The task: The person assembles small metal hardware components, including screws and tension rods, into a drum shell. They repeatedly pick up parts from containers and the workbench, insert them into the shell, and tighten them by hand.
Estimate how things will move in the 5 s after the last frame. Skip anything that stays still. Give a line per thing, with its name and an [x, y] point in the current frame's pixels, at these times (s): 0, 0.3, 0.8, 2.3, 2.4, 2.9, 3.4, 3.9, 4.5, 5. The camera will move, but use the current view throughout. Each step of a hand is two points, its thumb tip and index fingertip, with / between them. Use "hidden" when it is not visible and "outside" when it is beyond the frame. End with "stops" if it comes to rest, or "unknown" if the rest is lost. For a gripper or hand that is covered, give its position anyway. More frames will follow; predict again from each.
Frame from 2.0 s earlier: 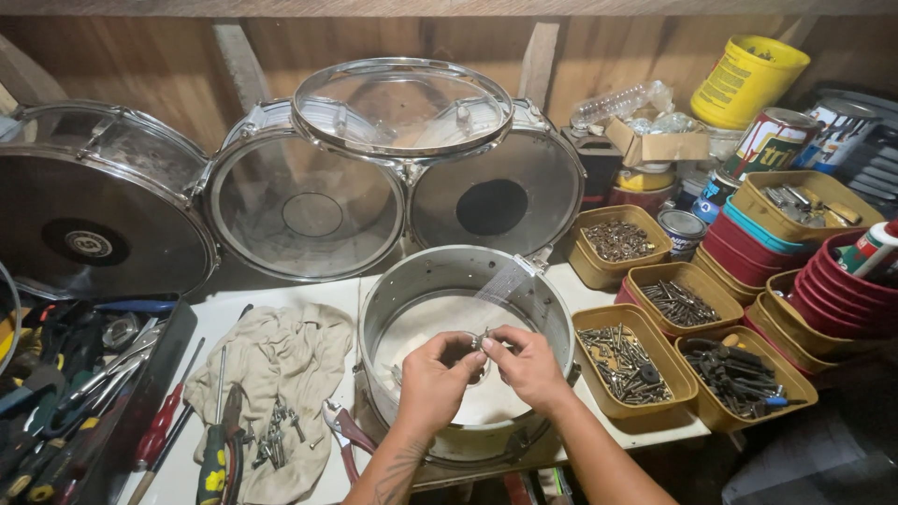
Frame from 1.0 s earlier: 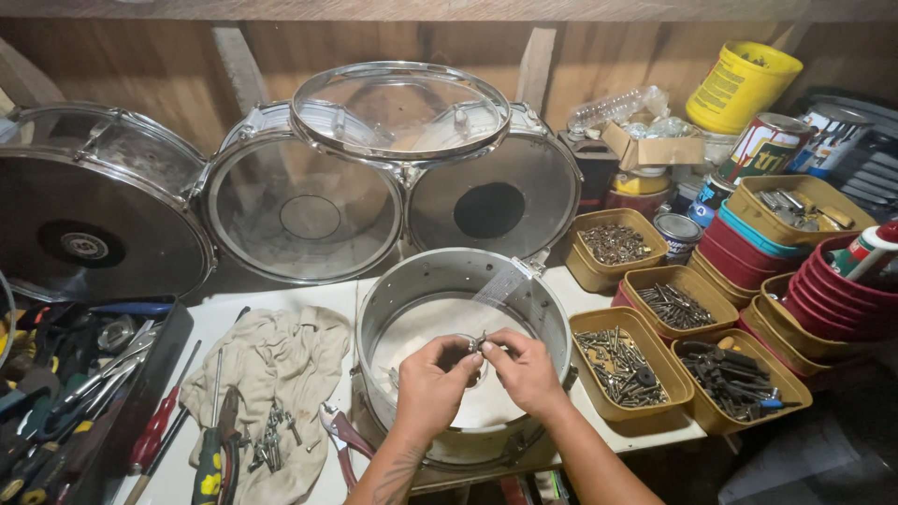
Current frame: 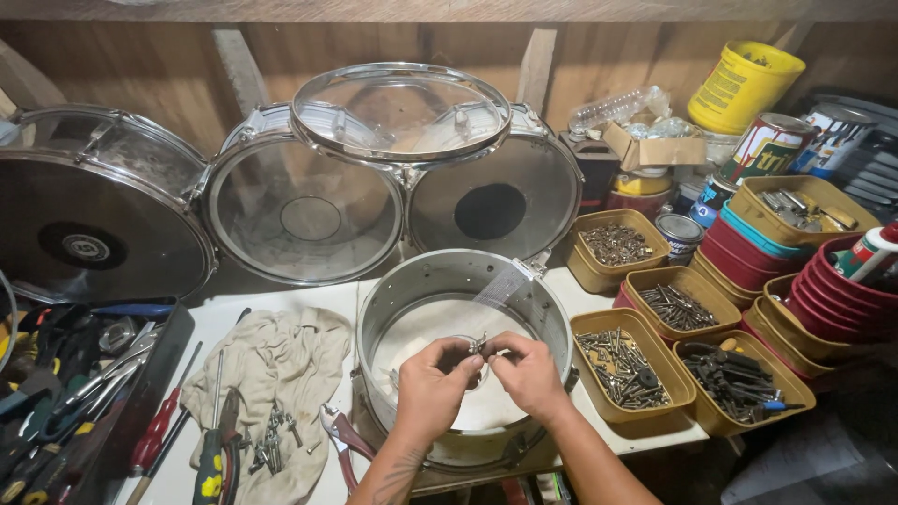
left hand: [477, 360]/[472, 348] [477, 359]/[472, 348] [482, 363]/[477, 354] [474, 358]/[478, 365] [473, 359]/[477, 368] [472, 366]/[472, 373] stops
right hand: [494, 357]/[483, 353] [496, 356]/[482, 352] [486, 348]/[484, 352] [486, 354]/[485, 359] [487, 355]/[485, 360] [488, 361]/[486, 366] [485, 362]/[483, 368] [489, 360]/[487, 368] [476, 367]/[474, 361] [481, 360]/[481, 363]

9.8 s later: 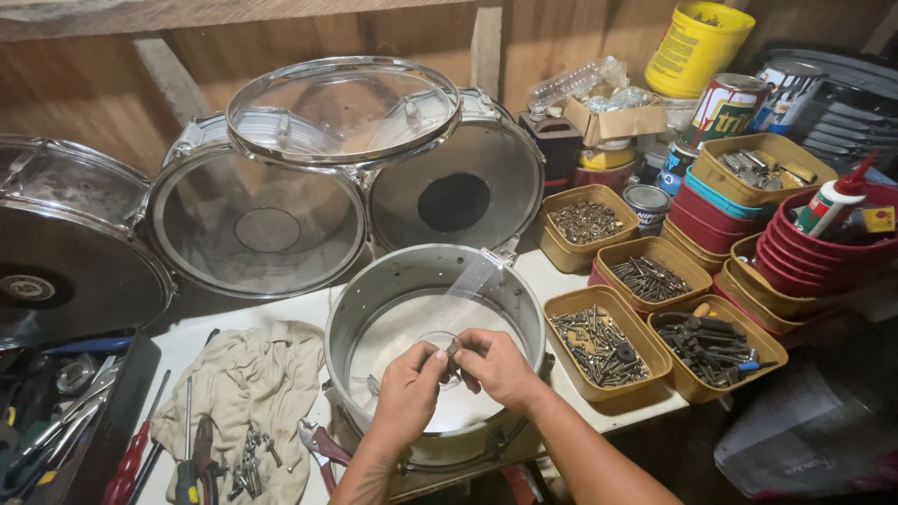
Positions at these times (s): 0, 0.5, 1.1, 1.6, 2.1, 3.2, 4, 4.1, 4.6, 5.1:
small chrome bracket: [453, 349] [459, 351] [460, 350] [456, 350] [455, 357] [458, 348] [468, 343] [466, 339] [460, 332] [373, 389]
left hand: [441, 354]/[445, 374] [452, 360]/[447, 361] [463, 374]/[451, 353] [451, 364]/[452, 360] [443, 365]/[446, 358] [444, 359]/[445, 356] [466, 342]/[455, 349] [467, 340]/[456, 347] [465, 343]/[455, 339] [269, 392]/[253, 412]
right hand: [454, 353]/[453, 359] [459, 353]/[458, 360] [466, 352]/[462, 359] [463, 354]/[460, 361] [463, 357]/[457, 362] [463, 336]/[454, 333] [465, 338]/[453, 331] [467, 340]/[455, 331] [461, 334]/[447, 327] [274, 385]/[268, 376]

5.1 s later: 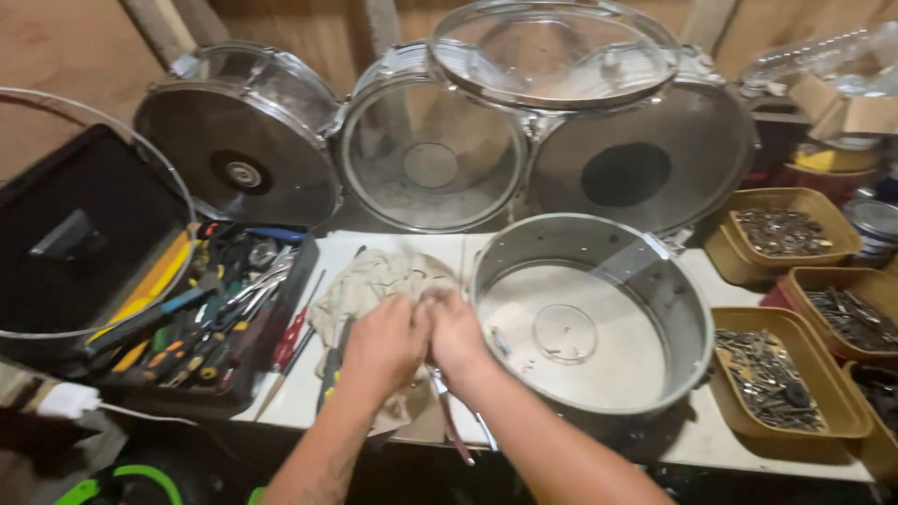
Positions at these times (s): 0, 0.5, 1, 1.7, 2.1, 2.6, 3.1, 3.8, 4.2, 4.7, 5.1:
small chrome bracket: [511, 340] [426, 364] [424, 362] [423, 358] [423, 357] [426, 358] [428, 359] [414, 342] [408, 333] stops
small metal screw: hidden hidden hidden hidden hidden hidden hidden [335, 425] [334, 405] [533, 312] [615, 309]
left hand: [429, 313]/[409, 326] [394, 380]/[398, 371] [408, 377]/[405, 377] [411, 382]/[407, 370] [415, 375]/[411, 366] [420, 380]/[419, 373] [417, 370]/[411, 394] [354, 411]/[350, 415] [352, 399]/[353, 401] [540, 317]/[538, 313] [616, 313]/[616, 307]
right hand: [428, 308]/[420, 299] [427, 360]/[420, 352] [427, 357]/[423, 355] [432, 355]/[427, 353] [433, 357]/[429, 354] [439, 356]/[433, 352] [441, 356]/[435, 353] [416, 332]/[409, 318] [438, 284]/[429, 281] [620, 311]/[620, 304] [620, 311]/[626, 299]

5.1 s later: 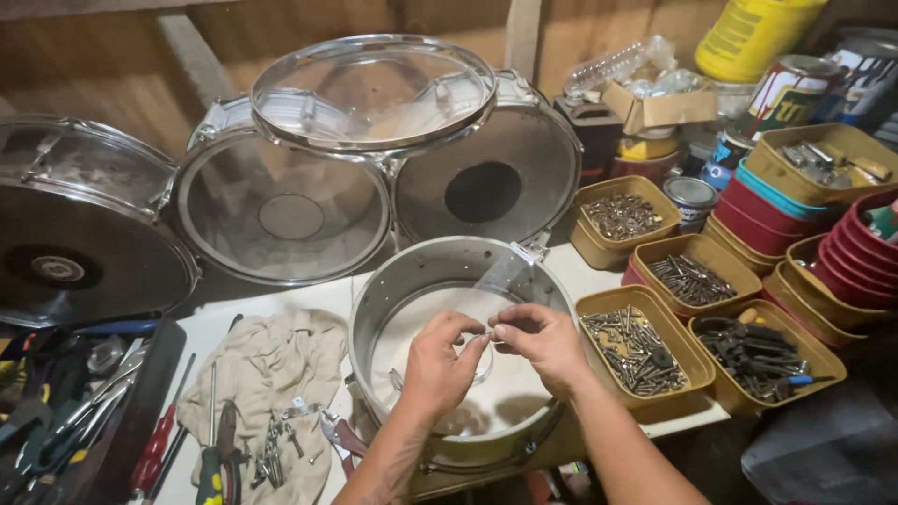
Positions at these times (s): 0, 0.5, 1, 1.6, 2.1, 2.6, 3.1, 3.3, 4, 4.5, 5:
left hand: [485, 338]/[484, 331] [487, 339]/[486, 330] [483, 342]/[483, 336] [483, 345]/[485, 337] [485, 345]/[484, 340] [486, 346]/[485, 340] [485, 345]/[485, 343] [484, 345]/[485, 345] [480, 347]/[482, 340] [479, 350]/[482, 344] [480, 353]/[483, 349]
right hand: [495, 331]/[500, 317] [494, 340]/[493, 327] [493, 344]/[493, 332] [493, 345]/[490, 334] [493, 347]/[492, 337] [494, 348]/[492, 336] [493, 347]/[493, 337] [491, 347]/[493, 337] [490, 346]/[490, 339] [491, 343]/[489, 346] [490, 351]/[492, 345]

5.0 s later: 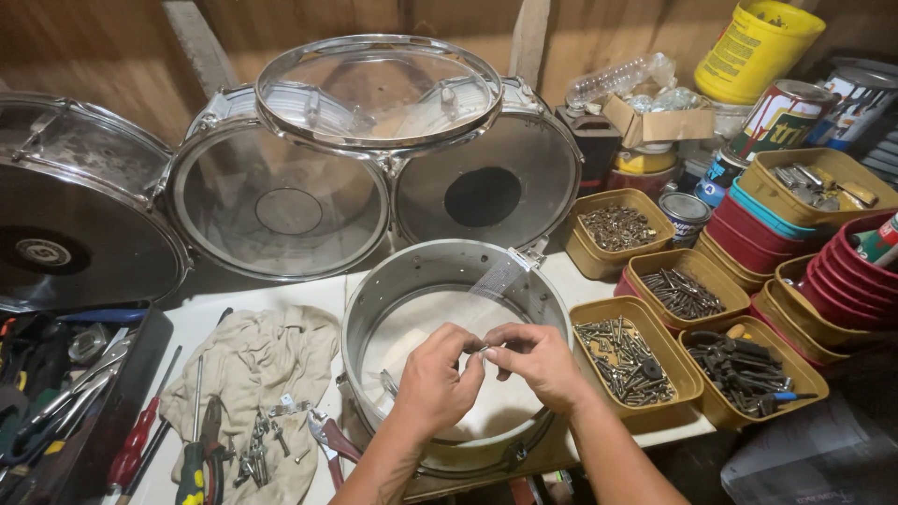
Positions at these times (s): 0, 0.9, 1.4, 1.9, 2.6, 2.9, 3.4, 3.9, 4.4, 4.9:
left hand: [477, 355]/[480, 351] [478, 360]/[478, 351] [478, 359]/[482, 349] [478, 359]/[479, 348] [476, 360]/[478, 355] [477, 360]/[476, 354] [476, 361]/[474, 353] [471, 360]/[464, 360] [478, 396]/[466, 397] [479, 397]/[466, 394]

